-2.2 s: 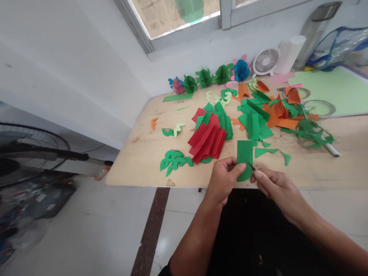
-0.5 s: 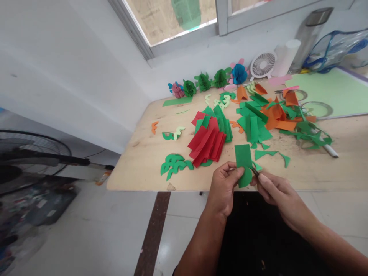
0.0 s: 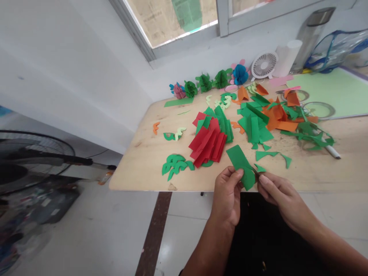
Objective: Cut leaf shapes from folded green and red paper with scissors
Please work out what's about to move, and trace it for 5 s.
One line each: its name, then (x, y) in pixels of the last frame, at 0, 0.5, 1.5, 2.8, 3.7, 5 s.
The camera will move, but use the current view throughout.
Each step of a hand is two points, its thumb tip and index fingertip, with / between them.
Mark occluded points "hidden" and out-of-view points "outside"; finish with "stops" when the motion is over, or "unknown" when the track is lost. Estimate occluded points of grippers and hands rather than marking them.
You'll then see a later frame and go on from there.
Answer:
folded green paper piece: (242, 167) (248, 174) (252, 177) (251, 176) (253, 177) (254, 177)
left hand: (244, 169)/(243, 170) (254, 178)/(254, 179) (251, 175)/(250, 179) (251, 174)/(252, 174) (253, 175)/(256, 177) (255, 176)/(257, 179)
right hand: (258, 176)/(269, 198) (261, 177)/(262, 194) (256, 182)/(260, 196) (256, 176)/(265, 198) stops

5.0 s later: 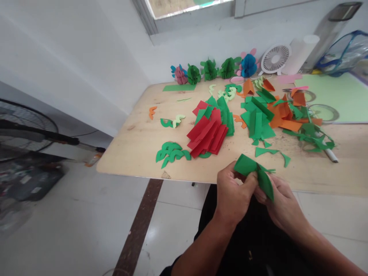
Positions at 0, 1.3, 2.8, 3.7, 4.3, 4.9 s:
left hand: (257, 173)/(257, 175) (255, 173)/(257, 174) (257, 174)/(257, 171) (251, 165)/(250, 168) stops
right hand: (261, 174)/(264, 197) (260, 176)/(263, 197) (256, 175)/(263, 196) (254, 175)/(258, 194) (252, 175)/(260, 196) (259, 173)/(262, 196)

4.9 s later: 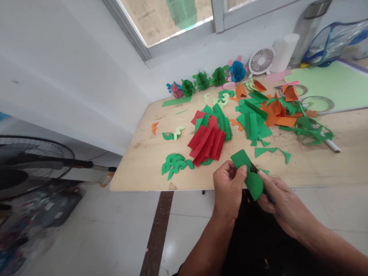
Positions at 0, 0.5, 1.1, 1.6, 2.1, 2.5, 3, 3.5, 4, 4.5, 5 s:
folded green paper piece: (248, 174) (250, 173) (249, 174) (250, 174) (250, 176) (249, 177) (251, 179) (250, 180) (251, 182) stops
left hand: (248, 166)/(247, 167) (250, 166)/(251, 167) (249, 165)/(250, 166) (251, 167)/(251, 166) (252, 167)/(252, 167) (252, 169)/(252, 168) (255, 171)/(255, 168) (251, 168)/(251, 172) (252, 169)/(252, 172) (248, 168)/(246, 174) (251, 169)/(248, 174)
right hand: (256, 172)/(264, 196) (255, 169)/(263, 190) (253, 169)/(259, 190) (254, 170)/(259, 187) (252, 171)/(255, 189) (252, 172)/(255, 189) (254, 172)/(260, 192) stops

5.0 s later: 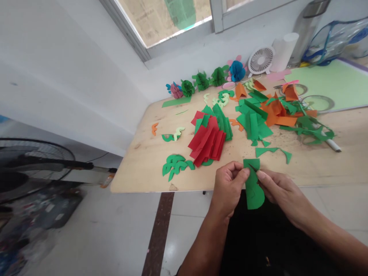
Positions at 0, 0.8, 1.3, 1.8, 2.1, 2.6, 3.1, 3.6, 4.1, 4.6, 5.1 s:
folded green paper piece: (253, 184) (253, 187) (253, 188) (252, 189) (252, 188) (251, 183) (243, 168) (241, 172) (228, 162) (237, 164) (235, 166)
small dark scissors: (256, 173) (255, 173) (255, 173) (254, 171) (253, 169) (252, 164) (262, 171) (262, 160) (259, 181) (258, 186) (257, 184)
left hand: (252, 169)/(250, 175) (250, 170)/(249, 174) (251, 169)/(250, 175) (252, 169)/(250, 174) (252, 168)/(250, 173) (251, 163)/(247, 169) (231, 156)/(230, 161) (239, 174)/(238, 175) (229, 163)/(232, 162) (240, 165)/(242, 170) (240, 165)/(242, 172)
right hand: (255, 172)/(263, 191) (254, 172)/(263, 192) (255, 171)/(266, 192) (254, 170)/(265, 190) (252, 168)/(264, 188) (250, 162)/(260, 179) (248, 177)/(256, 184) (247, 170)/(259, 175) (258, 177)/(255, 193) (252, 173)/(258, 195) (250, 174)/(261, 197)

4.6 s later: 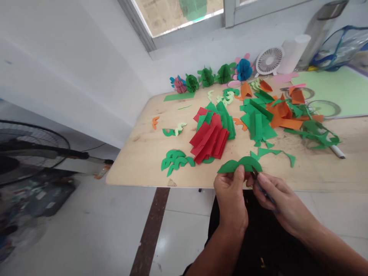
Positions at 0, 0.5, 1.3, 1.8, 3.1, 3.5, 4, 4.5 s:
folded green paper piece: (241, 164) (239, 165) (239, 165) (240, 166) (242, 162) (251, 168) (245, 167) (250, 166)
small dark scissors: (262, 187) (260, 185) (259, 184) (257, 178) (263, 174) (273, 164) (265, 182) (262, 181)
left hand: (244, 165)/(246, 170) (244, 165)/(246, 172) (244, 164)/(248, 171) (244, 166)/(247, 171) (238, 167)/(232, 170) (250, 175)/(248, 178) (243, 169)/(242, 174) (250, 171)/(248, 175)
right hand: (256, 174)/(260, 196) (254, 174)/(264, 199) (255, 174)/(257, 194) (255, 174)/(254, 192) (264, 173)/(257, 185) (256, 167)/(265, 176) (263, 170)/(259, 184) (259, 175)/(257, 194)

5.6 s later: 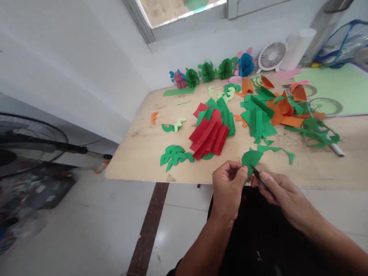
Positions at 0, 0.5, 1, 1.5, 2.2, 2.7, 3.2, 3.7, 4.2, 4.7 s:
folded green paper piece: (250, 163) (249, 162) (249, 165) (248, 170) (249, 173) (251, 175) (253, 174) stops
right hand: (259, 171)/(254, 190) (257, 171)/(257, 192) (258, 171)/(260, 193) (257, 174)/(267, 194) (259, 176)/(261, 193) (261, 176)/(265, 196) (260, 176)/(269, 198) (259, 176)/(270, 197) (259, 175)/(264, 194) (259, 175)/(262, 194)

